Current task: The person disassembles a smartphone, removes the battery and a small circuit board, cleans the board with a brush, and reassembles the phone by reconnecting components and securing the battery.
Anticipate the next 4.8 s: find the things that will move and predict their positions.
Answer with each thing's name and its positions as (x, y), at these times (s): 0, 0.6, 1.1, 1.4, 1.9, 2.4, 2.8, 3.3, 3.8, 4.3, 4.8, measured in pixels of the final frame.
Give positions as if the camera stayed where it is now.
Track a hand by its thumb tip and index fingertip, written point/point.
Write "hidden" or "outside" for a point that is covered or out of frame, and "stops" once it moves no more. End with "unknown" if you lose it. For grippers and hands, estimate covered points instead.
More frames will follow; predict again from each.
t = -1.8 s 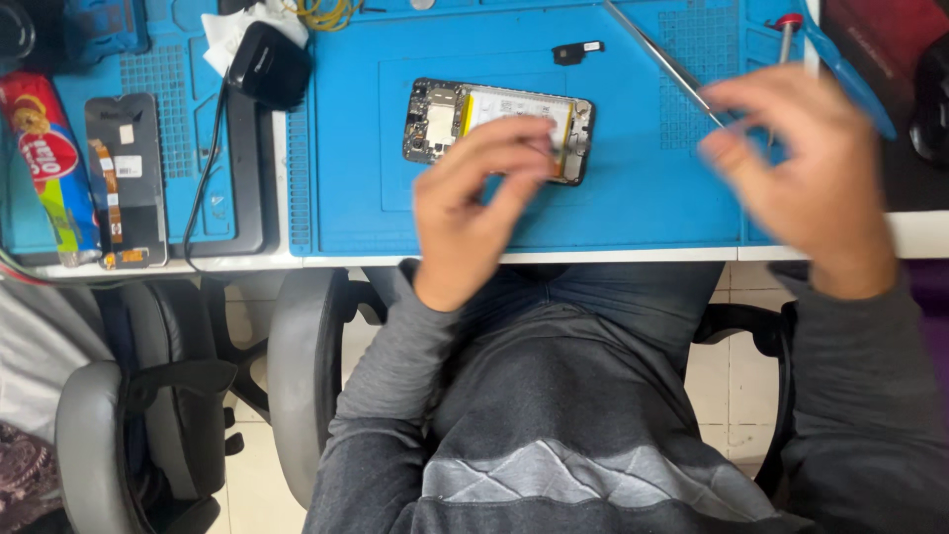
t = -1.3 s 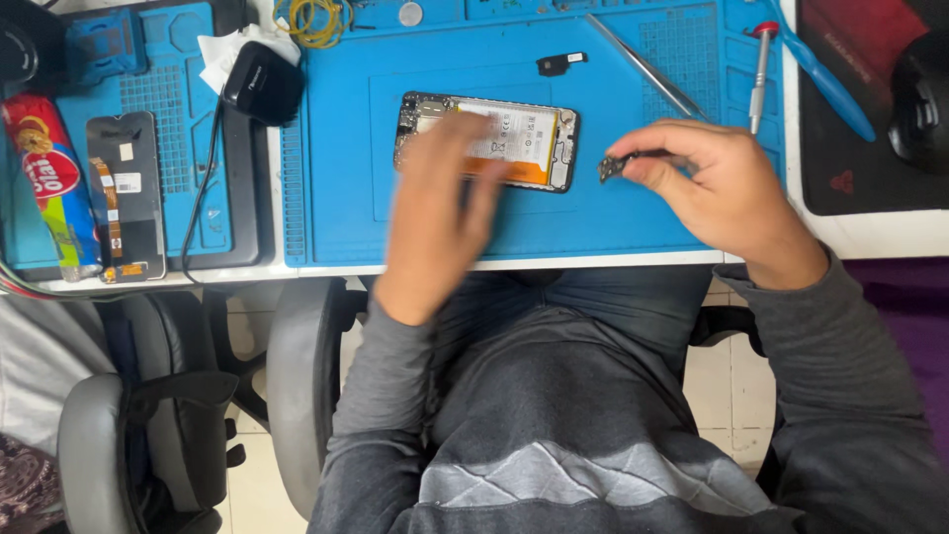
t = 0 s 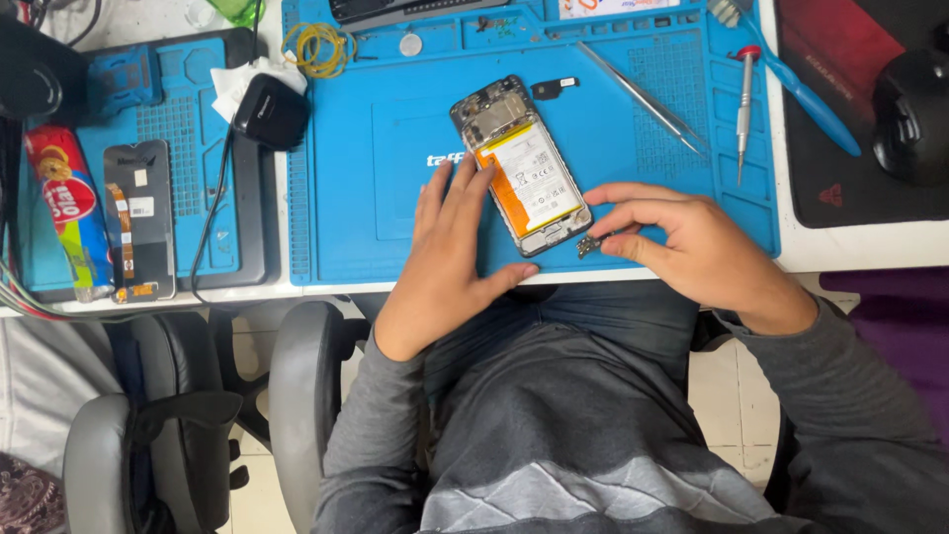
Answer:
small dark circuit board: (598, 240) (604, 207) (590, 224) (583, 233) (577, 259) (581, 267) (577, 246) (559, 251) (540, 261) (555, 259) (560, 259)
left hand: (527, 266)/(482, 164) (557, 246)/(546, 181) (580, 241)/(575, 216) (571, 242)/(571, 222) (570, 267)/(566, 258) (565, 279)/(563, 261) (559, 272)/(554, 249) (529, 277)/(530, 260) (509, 288)/(509, 275) (529, 289)/(530, 273) (537, 287)/(538, 274)
right hand: (608, 244)/(597, 235) (607, 226)/(619, 197) (587, 239)/(608, 210) (587, 252)/(598, 228) (587, 261)/(586, 239) (589, 280)/(585, 246) (589, 263)/(597, 238) (595, 276)/(601, 217) (570, 283)/(566, 254) (584, 262)/(583, 246) (588, 259)/(588, 245)

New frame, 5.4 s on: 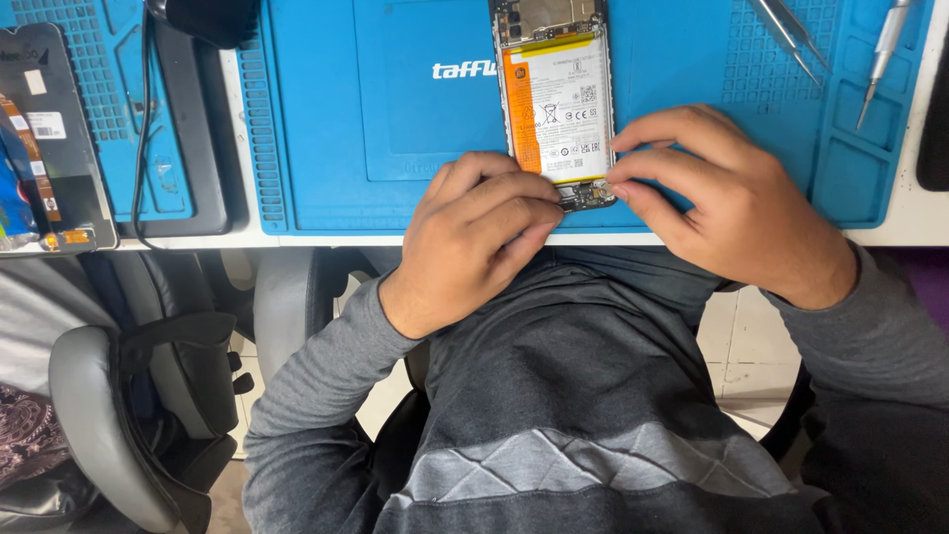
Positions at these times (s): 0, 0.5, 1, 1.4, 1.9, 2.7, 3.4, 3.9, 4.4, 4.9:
opened smartphone with white battery: (553, 86) (553, 88) (551, 91) (549, 92) (548, 98) (544, 100) (553, 95) (553, 98) (545, 98) (543, 106)
small dark circuit board: (586, 194) (586, 195) (585, 197) (574, 200) stops
left hand: (550, 233)/(554, 218) (551, 234)/(555, 217) (552, 228)/(550, 210) (540, 235)/(539, 208) (534, 249)/(546, 213) (550, 228)/(546, 202) (554, 226)/(547, 200) (549, 228)/(550, 200) (546, 224)/(550, 202) (549, 219)/(551, 202)
right hand: (620, 191)/(623, 174) (616, 193)/(619, 176) (613, 219)/(623, 205) (611, 225)/(613, 208) (608, 236)/(594, 212) (594, 222)/(594, 204) (585, 214)/(584, 191) (586, 217)/(591, 192) (592, 219)/(589, 187) (594, 214)/(589, 193)

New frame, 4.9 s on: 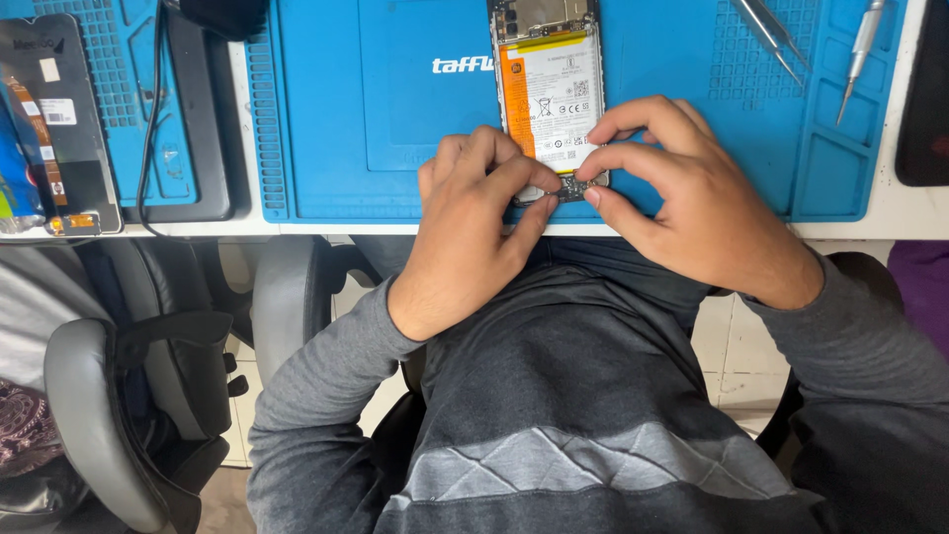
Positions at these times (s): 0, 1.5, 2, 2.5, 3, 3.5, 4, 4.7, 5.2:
left hand: (550, 205)/(553, 188) (531, 234)/(556, 193) (537, 234)/(565, 195) (536, 228)/(561, 190) (539, 233)/(568, 190) (553, 216)/(550, 188) (550, 233)/(569, 191) (543, 237)/(569, 186) (546, 236)/(572, 182)
right hand: (595, 200)/(590, 179) (618, 215)/(624, 188) (621, 217)/(610, 191) (617, 213)/(609, 191) (606, 211)/(606, 181) (594, 204)/(592, 154) (588, 199)/(583, 158) (580, 183)/(580, 160) (611, 189)/(615, 169)

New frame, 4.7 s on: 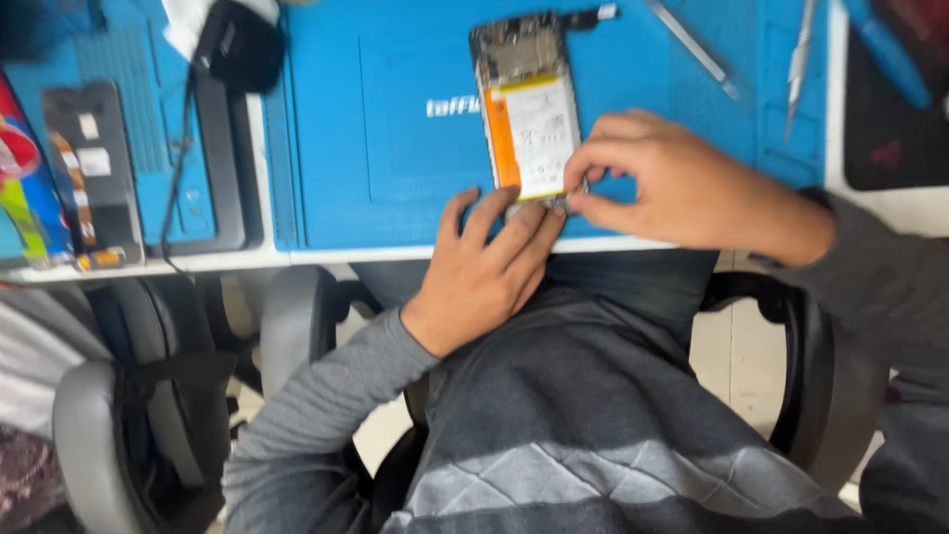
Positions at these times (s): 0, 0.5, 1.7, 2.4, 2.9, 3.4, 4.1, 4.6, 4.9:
metal tweezers: (682, 37) (682, 37) (682, 37) (682, 37) (682, 37) (682, 37) (647, 74) (625, 97) (628, 100)
right hand: (569, 203)/(567, 182) (598, 208)/(600, 189) (608, 235)/(588, 206) (605, 233)/(596, 207) (610, 215)/(598, 193) (604, 220)/(597, 193) (743, 78)/(755, 70) (626, 158)/(616, 142) (621, 179)/(606, 163)

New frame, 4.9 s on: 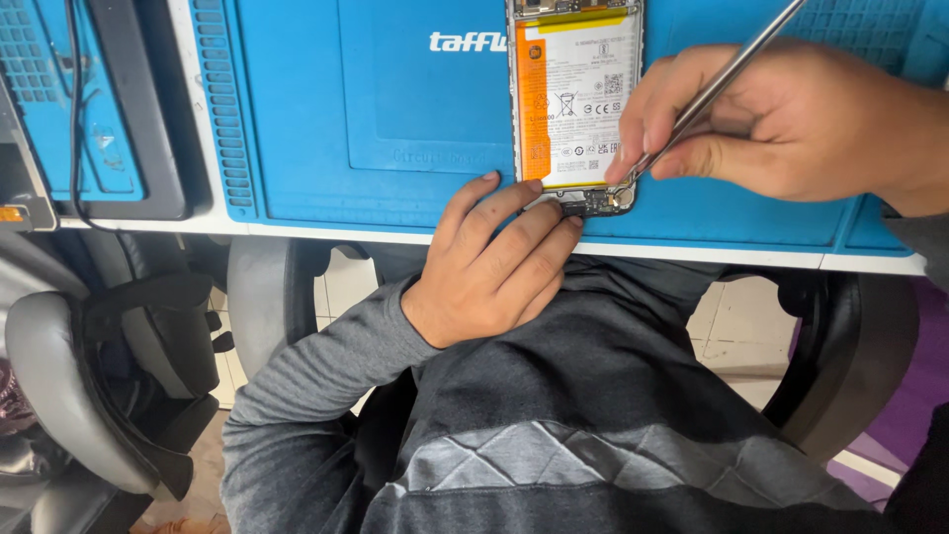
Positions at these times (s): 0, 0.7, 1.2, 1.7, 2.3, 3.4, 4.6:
metal tweezers: (712, 92) (719, 93) (722, 97) (725, 99) (721, 97) (709, 92) (723, 59)
left hand: (559, 254)/(574, 222) (565, 250)/(602, 208) (560, 250)/(580, 216) (563, 247)/(602, 212) (565, 251)/(586, 210) (575, 260)/(596, 210) (569, 256)/(596, 204)
right hand: (666, 171)/(652, 152) (661, 179)/(648, 164) (656, 177)/(656, 168) (654, 179)/(656, 170) (655, 175)/(653, 165) (652, 174)/(632, 168) (638, 163)/(634, 159)

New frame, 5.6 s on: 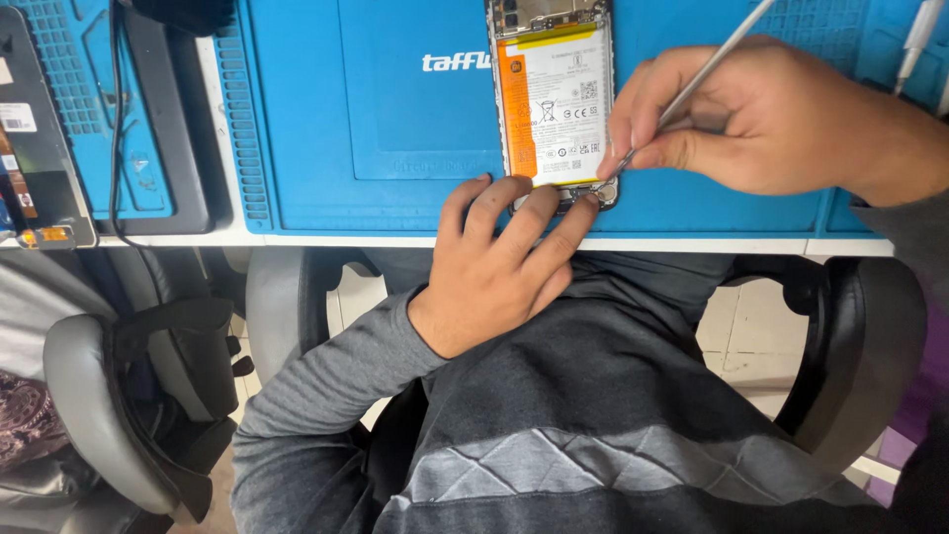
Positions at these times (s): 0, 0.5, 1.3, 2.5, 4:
metal tweezers: (688, 92) (712, 86) (700, 88) (614, 146) (718, 70)
right hand: (650, 160)/(634, 149) (646, 166)/(649, 157) (649, 170)/(644, 157) (603, 200)/(603, 170) (699, 85)/(713, 67)

